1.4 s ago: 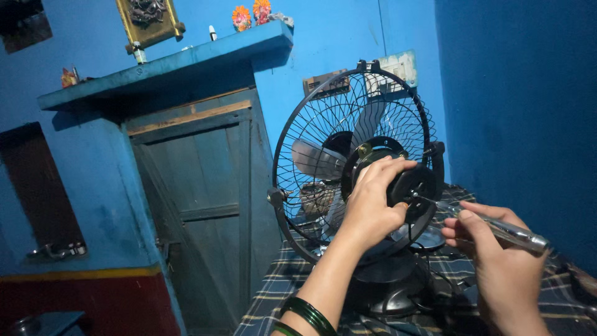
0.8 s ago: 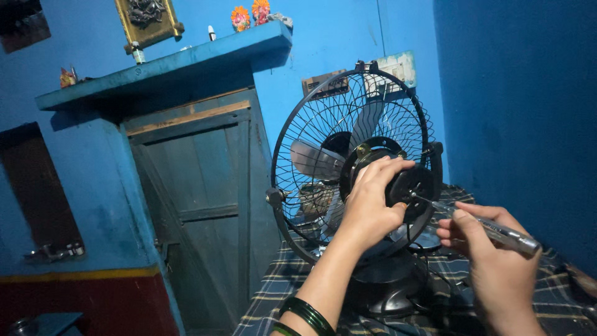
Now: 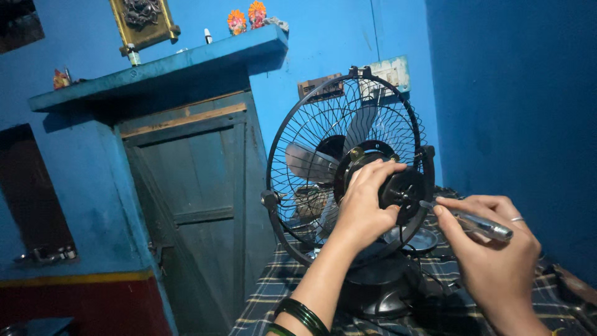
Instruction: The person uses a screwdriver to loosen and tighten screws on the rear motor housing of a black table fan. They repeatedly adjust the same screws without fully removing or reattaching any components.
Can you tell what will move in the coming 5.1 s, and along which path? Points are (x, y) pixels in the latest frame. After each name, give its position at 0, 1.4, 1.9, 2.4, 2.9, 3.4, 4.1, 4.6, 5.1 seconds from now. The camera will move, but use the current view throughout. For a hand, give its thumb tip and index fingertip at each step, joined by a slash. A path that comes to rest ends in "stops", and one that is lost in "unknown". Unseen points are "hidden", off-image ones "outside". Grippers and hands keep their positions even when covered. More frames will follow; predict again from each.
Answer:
clear-handled tester screwdriver: (466, 218) (458, 222) (481, 216) (470, 216) (482, 216) (483, 216) (473, 216) (458, 234) (481, 213)
right hand: (443, 212)/(447, 201) (443, 225)/(441, 208) (457, 215)/(461, 206) (449, 213)/(451, 204) (460, 210)/(464, 204) (460, 207)/(467, 204) (449, 215)/(456, 205) (439, 241)/(434, 222) (457, 209)/(460, 202)

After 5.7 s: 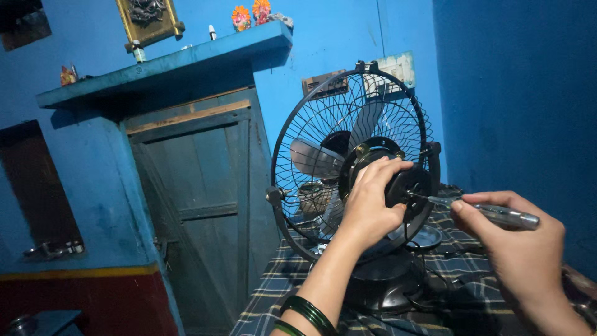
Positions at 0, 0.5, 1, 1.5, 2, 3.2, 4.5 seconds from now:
clear-handled tester screwdriver: (485, 211) (473, 222) (482, 188) (429, 174) (437, 168) (435, 169) (436, 161)
black table fan: (361, 181) (361, 181) (364, 182) (368, 181) (371, 183) (374, 183) (369, 180)
left hand: (402, 208)/(408, 165) (402, 209)/(408, 165) (401, 209)/(410, 163) (382, 206)/(382, 163) (386, 190)/(395, 167) (380, 187)/(389, 166) (369, 169)/(347, 121)
right hand: (461, 206)/(465, 199) (463, 224)/(453, 211) (460, 195)/(458, 192) (389, 224)/(440, 170) (393, 211)/(449, 181) (394, 211)/(452, 179) (410, 154)/(414, 149)

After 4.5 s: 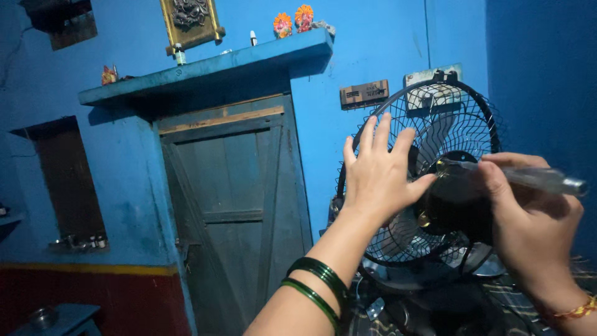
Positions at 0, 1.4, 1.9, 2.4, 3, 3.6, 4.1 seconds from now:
clear-handled tester screwdriver: (518, 175) (508, 187) (508, 190) (501, 204) (490, 233) (482, 238) (484, 241)
left hand: (430, 179)/(410, 129) (441, 168)/(411, 105) (435, 174)/(413, 115) (419, 202)/(416, 130) (414, 217)/(407, 160) (419, 218)/(405, 171) (423, 214)/(405, 172)
right hand: (486, 166)/(488, 161) (477, 183)/(492, 172) (480, 188)/(493, 179) (474, 204)/(488, 195) (464, 231)/(475, 221) (458, 236)/(468, 226) (459, 235)/(472, 226)

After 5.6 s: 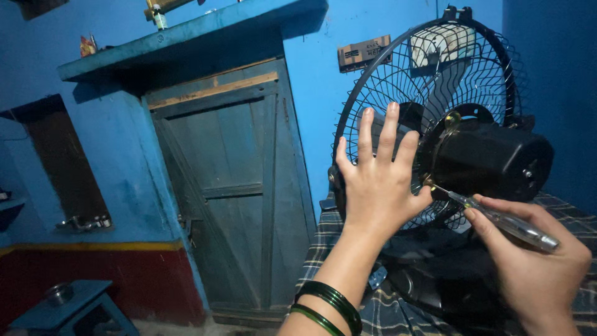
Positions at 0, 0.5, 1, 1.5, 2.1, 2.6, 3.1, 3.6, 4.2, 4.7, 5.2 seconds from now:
right hand: (473, 213)/(484, 200) (471, 207)/(481, 197) (462, 215)/(472, 199) (471, 213)/(480, 202) (468, 217)/(479, 204) (472, 209)/(484, 200) (467, 213)/(480, 201) (465, 216)/(476, 201) (470, 216)/(479, 202) (466, 216)/(479, 204) (470, 217)/(481, 206)

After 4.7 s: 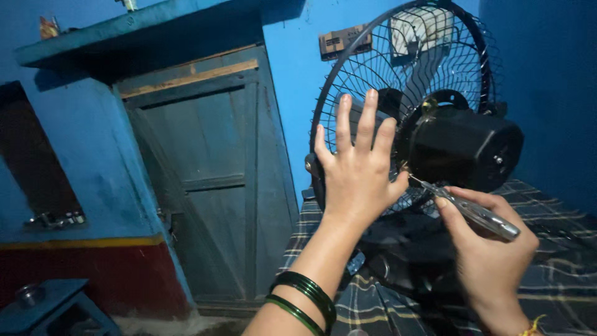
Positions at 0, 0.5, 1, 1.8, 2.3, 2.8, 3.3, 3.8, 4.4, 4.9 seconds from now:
clear-handled tester screwdriver: (468, 208) (474, 208) (473, 209) (470, 206) (470, 207) (472, 207) (471, 204) (466, 202) (456, 205) (453, 199)
left hand: (401, 171)/(389, 122) (405, 171)/(389, 124) (404, 167)/(388, 122) (404, 174)/(386, 122) (403, 176)/(386, 123) (403, 174)/(387, 120) (422, 185)/(417, 186) (428, 181)/(431, 187) (417, 181)/(420, 184) (418, 179)/(421, 182)

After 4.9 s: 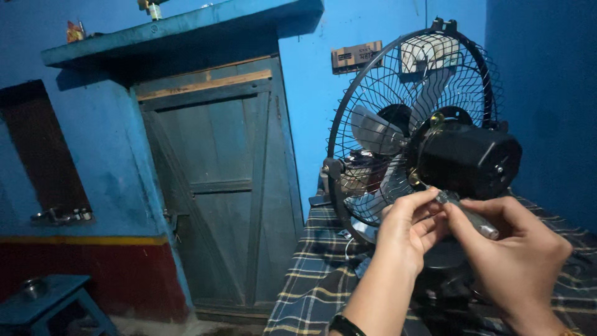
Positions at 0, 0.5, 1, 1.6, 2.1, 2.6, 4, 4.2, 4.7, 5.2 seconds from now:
right hand: (457, 206)/(471, 203) (447, 218)/(456, 202) (462, 205)/(470, 204) (461, 211)/(472, 203) (451, 225)/(461, 202) (455, 219)/(461, 201) (451, 215)/(460, 197) (453, 212)/(464, 196) (452, 211)/(461, 197) (449, 210)/(459, 198)

